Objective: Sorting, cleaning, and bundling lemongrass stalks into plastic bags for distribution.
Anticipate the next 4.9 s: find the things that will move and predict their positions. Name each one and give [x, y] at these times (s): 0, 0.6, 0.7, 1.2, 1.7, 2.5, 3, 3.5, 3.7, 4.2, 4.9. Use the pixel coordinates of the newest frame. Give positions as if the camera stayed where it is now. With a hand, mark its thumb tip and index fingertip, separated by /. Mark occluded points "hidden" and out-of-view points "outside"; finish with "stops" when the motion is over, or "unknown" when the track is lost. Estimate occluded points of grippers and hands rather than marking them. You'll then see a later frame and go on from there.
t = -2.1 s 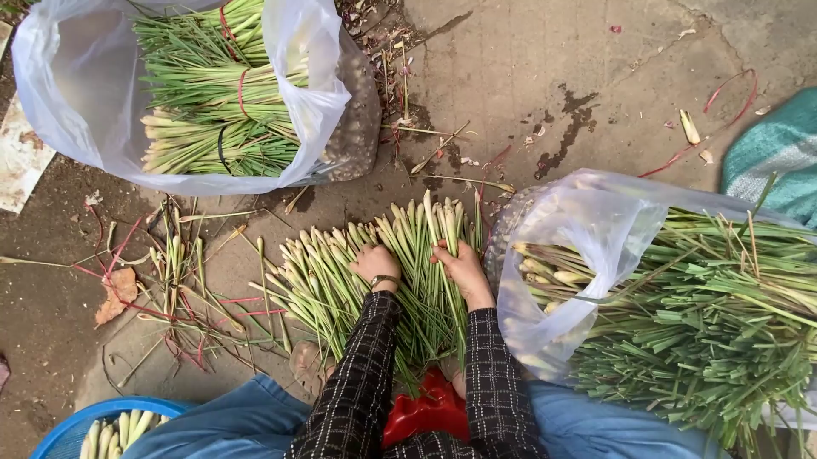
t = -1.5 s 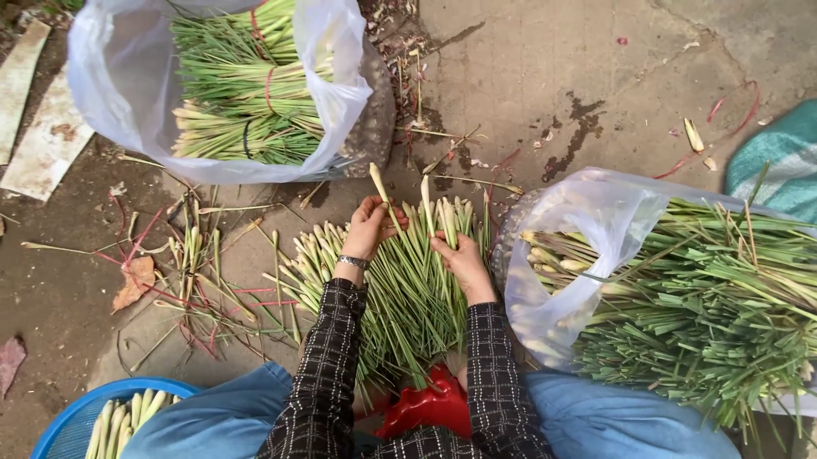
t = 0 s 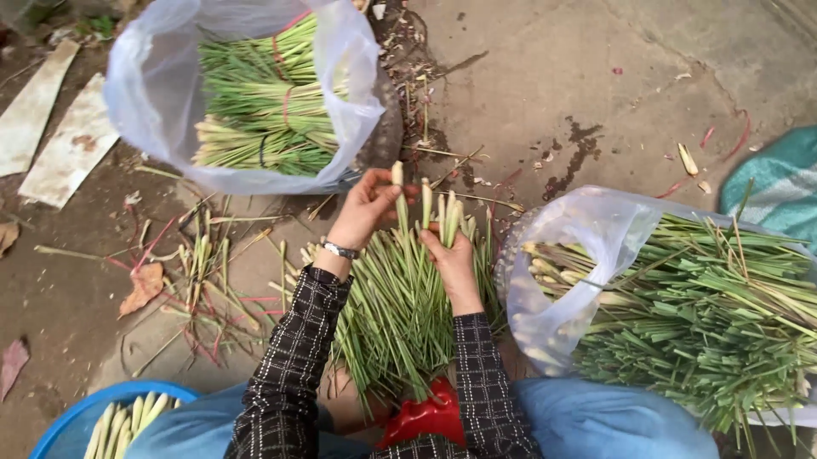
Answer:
pile of loose lemongrass stalks: [396, 300] [396, 300] [396, 300] [396, 300] [396, 300] [384, 292] [370, 297] [373, 306] [374, 303] [361, 302] [361, 302]
long red string: hidden hidden hidden hidden hidden hidden hidden hidden hidden [398, 245] [468, 84]
few thick lemongrass stalks: [444, 229] [402, 259] [380, 264] [379, 256] [395, 247] [453, 266] hidden hidden hidden hidden hidden
single thick lemongrass stalk: [402, 207] outside outside hidden hidden hidden hidden hidden hidden hidden hidden
left hand: [398, 185]/[395, 176] [78, 438]/[64, 422] outside/[89, 440] [301, 277]/[307, 267] [377, 285]/[377, 273] [426, 272]/[417, 271] [397, 272]/[379, 277] [348, 287]/[326, 290] [346, 294]/[321, 290] [396, 307]/[383, 277] [393, 308]/[390, 290]
right hand: [421, 231]/[428, 229] [390, 270]/[388, 263] [372, 275]/[373, 271] [366, 266]/[372, 263] [375, 257]/[383, 250] [437, 268]/[459, 271] [372, 317]/[388, 283] [440, 260]/[445, 247] [427, 287]/[430, 289] [402, 224]/[397, 209] [482, 48]/outside

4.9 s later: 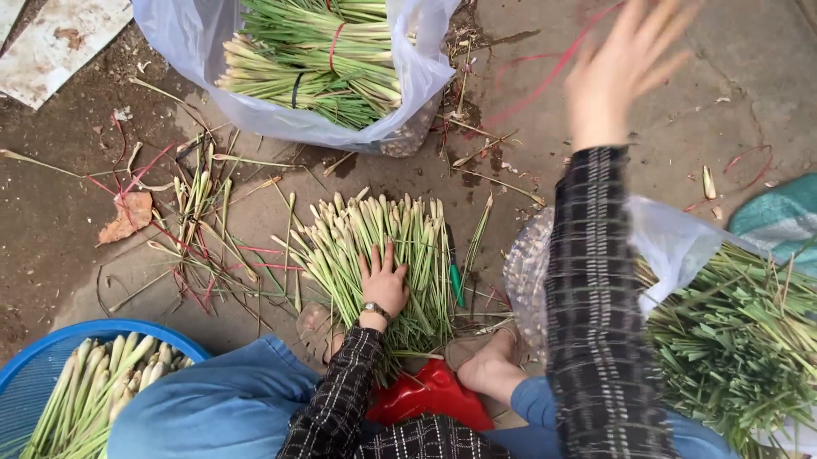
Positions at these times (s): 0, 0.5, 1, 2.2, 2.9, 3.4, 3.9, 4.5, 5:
long red string: [555, 66] [545, 93] stops
handful of thick lemongrass stalks: hidden hidden hidden hidden hidden [373, 208] [413, 229] [420, 234] [434, 240]
left hand: [406, 285]/[404, 266] [414, 255]/[412, 253] [378, 239]/[394, 255] [320, 256]/[322, 255] [365, 248]/[342, 244] [371, 205]/[366, 192] [398, 224]/[406, 222] [318, 211]/[308, 200] [367, 220]/[356, 208]
right hand: [590, 30]/outside [426, 255]/[429, 273] [403, 236]/[384, 231] [439, 240]/[442, 247] [358, 245]/[374, 239] [403, 186]/[389, 175] [414, 205]/[416, 198] [399, 230]/[411, 223] [415, 240]/[421, 238]

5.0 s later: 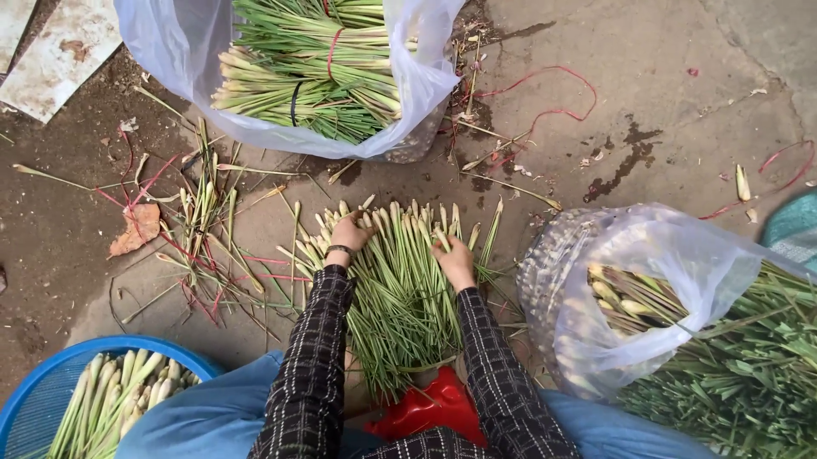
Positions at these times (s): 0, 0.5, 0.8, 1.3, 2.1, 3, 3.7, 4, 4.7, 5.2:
handful of thick lemongrass stalks: [447, 249] [444, 232] [452, 209] [496, 233] [426, 247] [462, 249] [434, 256] [465, 250] [504, 234] [430, 271]
left hand: [378, 229]/[366, 216] [375, 225]/[374, 206] [391, 203]/[396, 179] [389, 206]/[398, 168] [403, 230]/[400, 208] [345, 268]/[325, 282] [406, 273]/[394, 264] [384, 268]/[377, 262] [340, 253]/[329, 261] [341, 270]/[336, 263]
right hand: [427, 249]/[433, 246] [434, 230]/[436, 225] [436, 195]/[430, 191] [493, 203]/[479, 203] [400, 252]/[411, 243] [447, 218]/[437, 224] [411, 255]/[418, 252] [452, 230]/[451, 231] [496, 212]/[501, 212] [410, 274]/[429, 276]

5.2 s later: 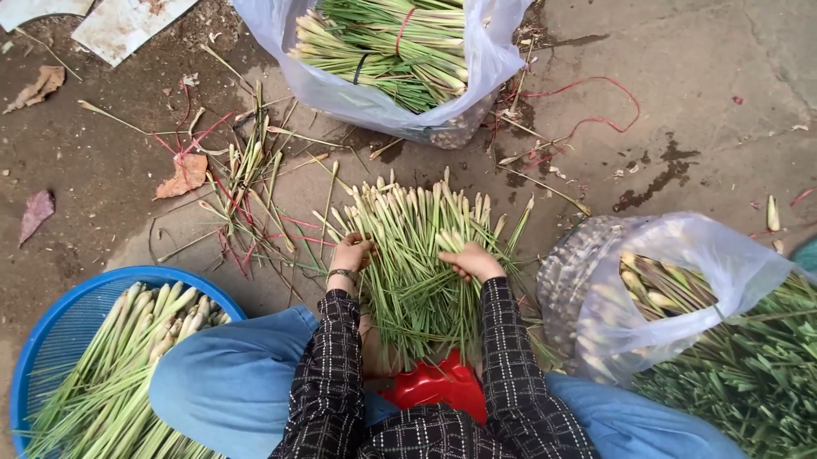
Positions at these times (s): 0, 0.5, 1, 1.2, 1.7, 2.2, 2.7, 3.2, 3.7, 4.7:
handful of thick lemongrass stalks: [457, 255] [458, 234] [480, 237] [470, 246] [502, 226] [475, 239] [488, 213] [485, 206] [18, 329] hidden
left hand: [371, 242]/[367, 236] [400, 229]/[392, 212] [467, 282]/[443, 253] [468, 285]/[463, 284] [410, 241]/[405, 239] [429, 200]/[420, 196] [442, 198]/[435, 184] [499, 275]/[456, 196] [37, 335]/[7, 300] [439, 272]/[440, 248]
right hand: [438, 254]/[455, 260] [434, 224]/[437, 219] [461, 228]/[466, 229] [453, 241]/[458, 243] [482, 217]/[489, 212] [462, 236]/[469, 237] [466, 205]/[470, 197] [460, 204]/[465, 193] [554, 205]/[585, 166] [481, 245]/[494, 251]

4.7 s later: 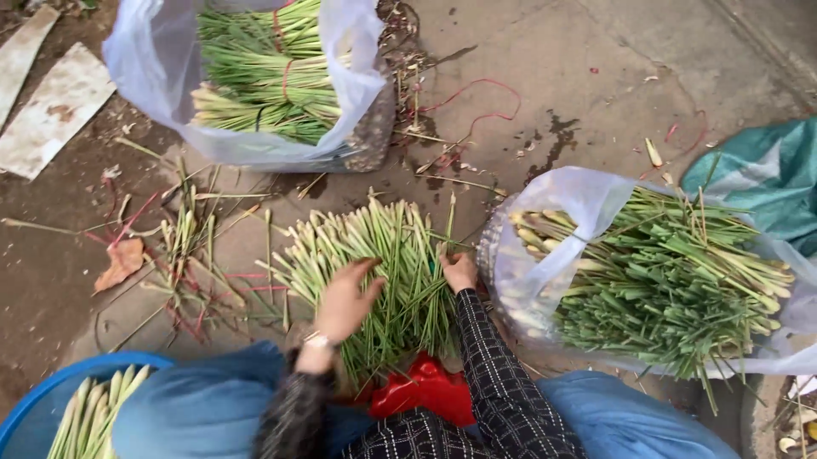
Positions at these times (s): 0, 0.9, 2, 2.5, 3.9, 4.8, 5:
pile of loose lemongrass stalks: [377, 280] [372, 268] [358, 284] stops
large bundle of lemongrass: hidden hidden [446, 280] [443, 246] [437, 182] [440, 256] [423, 263]
left hand: [383, 279]/[381, 260] [416, 281]/[373, 270] [453, 297]/[444, 274] [395, 222]/[440, 184] [456, 184]/[449, 168] [363, 277]/[371, 237] [422, 272]/[417, 240]
right hand: [435, 256]/[451, 259] [411, 249]/[447, 227] [437, 274]/[451, 245] [446, 227]/[447, 220] [476, 217]/[471, 225] [447, 233]/[447, 218] [426, 237]/[427, 226]

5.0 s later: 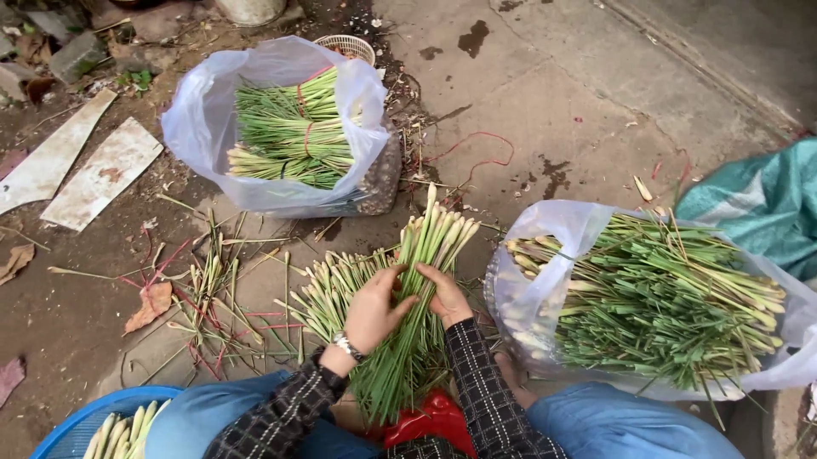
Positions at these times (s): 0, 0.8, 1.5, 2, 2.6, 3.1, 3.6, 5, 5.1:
large bundle of lemongrass: [415, 291] [383, 327] [399, 309] [398, 305] [417, 283] [376, 287] [367, 304] [400, 320] [406, 298]
single lemongrass stalk: hidden hidden [369, 261] [362, 289] [122, 244] [91, 381] outside stops
left hand: [413, 296]/[406, 266] [393, 233]/[392, 235] [373, 242]/[368, 228] [381, 294]/[360, 272] [177, 253]/[157, 242] [343, 382]/[266, 321] [381, 357]/[383, 336] [410, 257]/[411, 225] [393, 254]/[343, 177]
right hand: [417, 267]/[419, 258] [358, 336]/[362, 292] [403, 288]/[392, 259] [404, 283]/[393, 250] [419, 261]/[410, 246] [368, 269]/[365, 248] [410, 284]/[356, 254] [381, 320]/[375, 294] [393, 290]/[394, 266]

